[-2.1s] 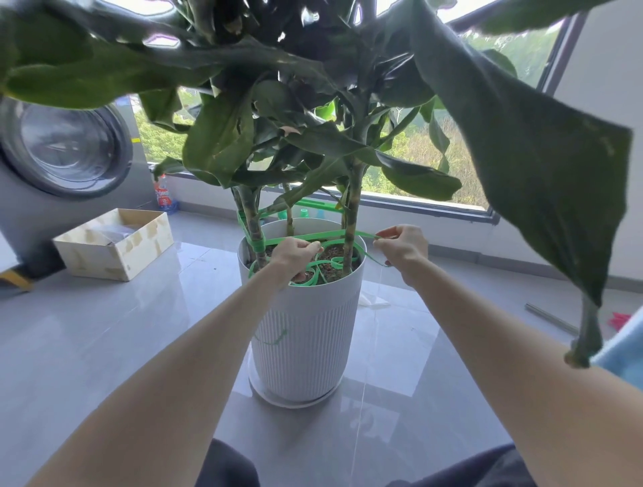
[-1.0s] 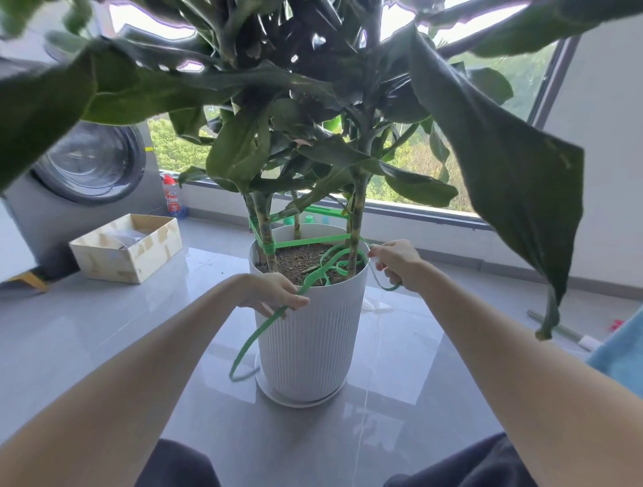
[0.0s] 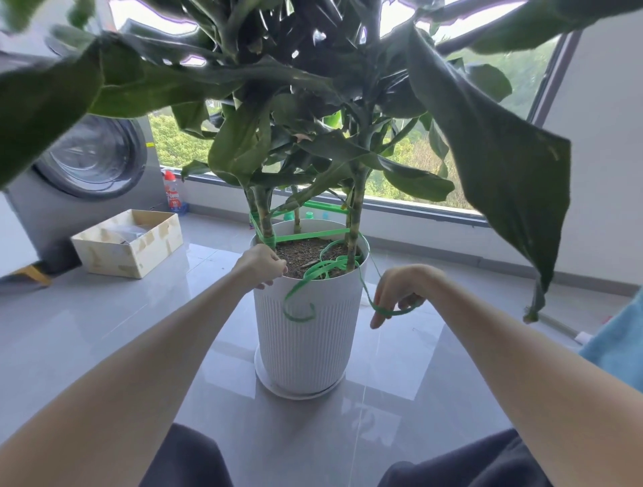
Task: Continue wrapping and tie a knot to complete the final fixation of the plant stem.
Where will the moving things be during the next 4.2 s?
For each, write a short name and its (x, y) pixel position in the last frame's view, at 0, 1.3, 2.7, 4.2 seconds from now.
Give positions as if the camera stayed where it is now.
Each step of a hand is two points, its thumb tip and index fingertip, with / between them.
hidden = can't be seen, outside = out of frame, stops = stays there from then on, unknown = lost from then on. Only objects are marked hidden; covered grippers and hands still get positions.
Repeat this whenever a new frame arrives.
green plant tie tape: (327, 266) (357, 309) (330, 240) (313, 238)
left hand: (283, 260)/(283, 273) (327, 297)/(326, 296) (266, 299)/(272, 297) (273, 244)/(266, 242)
right hand: (373, 328)/(389, 317) (392, 305)/(400, 295) (370, 287)/(377, 288) (357, 240)/(352, 243)

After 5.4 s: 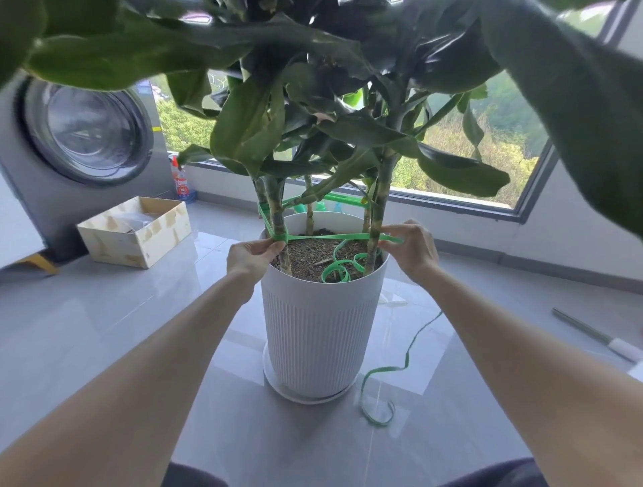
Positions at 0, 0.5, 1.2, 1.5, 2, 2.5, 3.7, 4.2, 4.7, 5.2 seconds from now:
left hand: (285, 242)/(277, 240) (284, 242)/(276, 239) (285, 240)/(277, 238) (287, 240)/(278, 239) (286, 241)/(278, 239) (286, 240)/(278, 239) (286, 241)/(279, 239) (298, 250)/(297, 259) (342, 261)/(343, 264) (312, 253)/(305, 262)
right hand: (379, 241)/(377, 229) (376, 239)/(370, 242) (373, 241)/(371, 233) (373, 243)/(376, 234) stops

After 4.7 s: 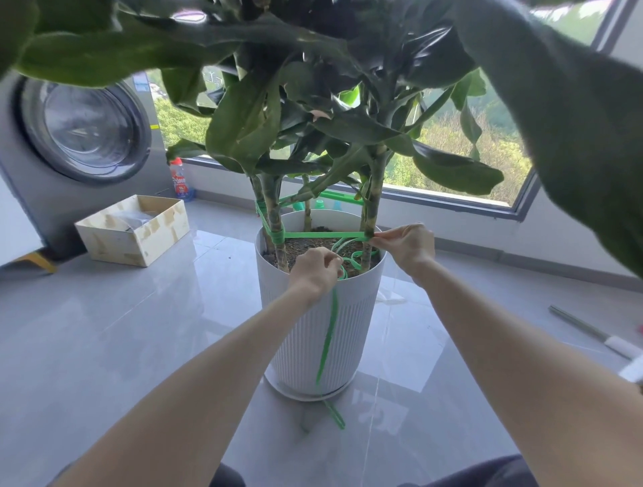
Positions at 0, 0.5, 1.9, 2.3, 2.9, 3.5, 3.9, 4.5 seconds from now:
green plant tie tape: (332, 235) (330, 237) (322, 238) (322, 237) (322, 238) (323, 236) (321, 237) (318, 236)
left hand: (339, 259)/(340, 262) (310, 250)/(302, 260) (277, 242)/(274, 246) (275, 241)/(271, 243) (274, 242)/(270, 237) (275, 243)/(269, 239) (273, 235)/(247, 233) (278, 241)/(272, 236)

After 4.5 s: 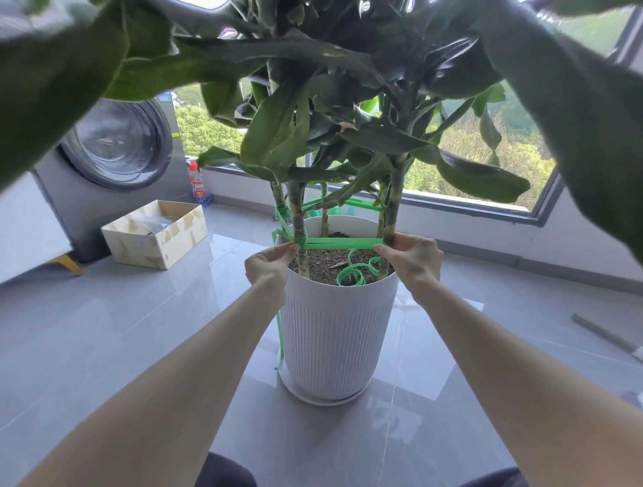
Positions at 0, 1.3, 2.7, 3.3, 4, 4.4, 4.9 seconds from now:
green plant tie tape: (338, 243) (339, 243) (314, 245) (313, 244) (324, 244) (333, 242) (343, 243)
right hand: (376, 241)/(387, 230) (376, 240)/(384, 232) (318, 232)/(310, 233) (324, 238)/(317, 240) (342, 234)/(355, 243) (369, 236)/(364, 250) (408, 236)/(399, 240)

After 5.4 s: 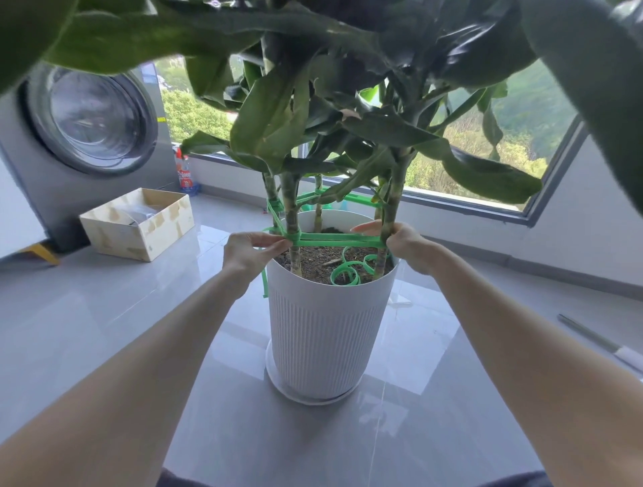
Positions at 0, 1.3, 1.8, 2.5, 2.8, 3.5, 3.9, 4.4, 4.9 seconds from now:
left hand: (291, 241)/(285, 236) (293, 241)/(286, 236) (292, 241)/(286, 235) (291, 240)/(284, 235) (291, 241)/(282, 233) (291, 253)/(284, 240) (289, 268)/(288, 251) (318, 255)/(318, 252) (373, 265)/(370, 265)
right hand: (391, 246)/(354, 236) (393, 231)/(386, 242) (389, 233)/(392, 227) (393, 237)/(395, 234) (393, 239)/(391, 239) (399, 249)/(387, 258) (399, 260)/(390, 252) (384, 245)/(391, 242) (384, 244)/(391, 241)

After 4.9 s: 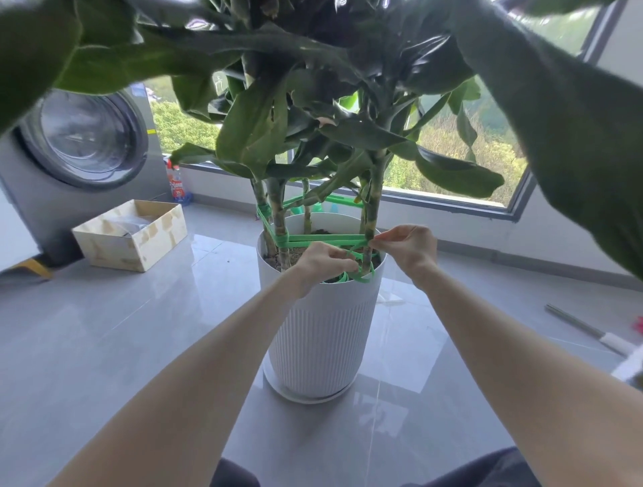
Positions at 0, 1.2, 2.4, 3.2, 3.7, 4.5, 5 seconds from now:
green plant tie tape: (328, 240) (341, 241) (336, 242) (324, 242) (323, 242) (316, 241) (303, 241)
left hand: (359, 262)/(356, 262) (324, 242)/(328, 245) (313, 249)/(318, 258) (290, 244)/(288, 245) (289, 242)/(284, 244) (283, 241)/(271, 255) (277, 241)/(270, 254)
right hand: (369, 242)/(374, 239) (368, 240)/(375, 239) (363, 282)/(376, 298) (363, 234)/(359, 231) (363, 237)/(360, 237) (356, 239)/(361, 242) (328, 238)/(334, 243)

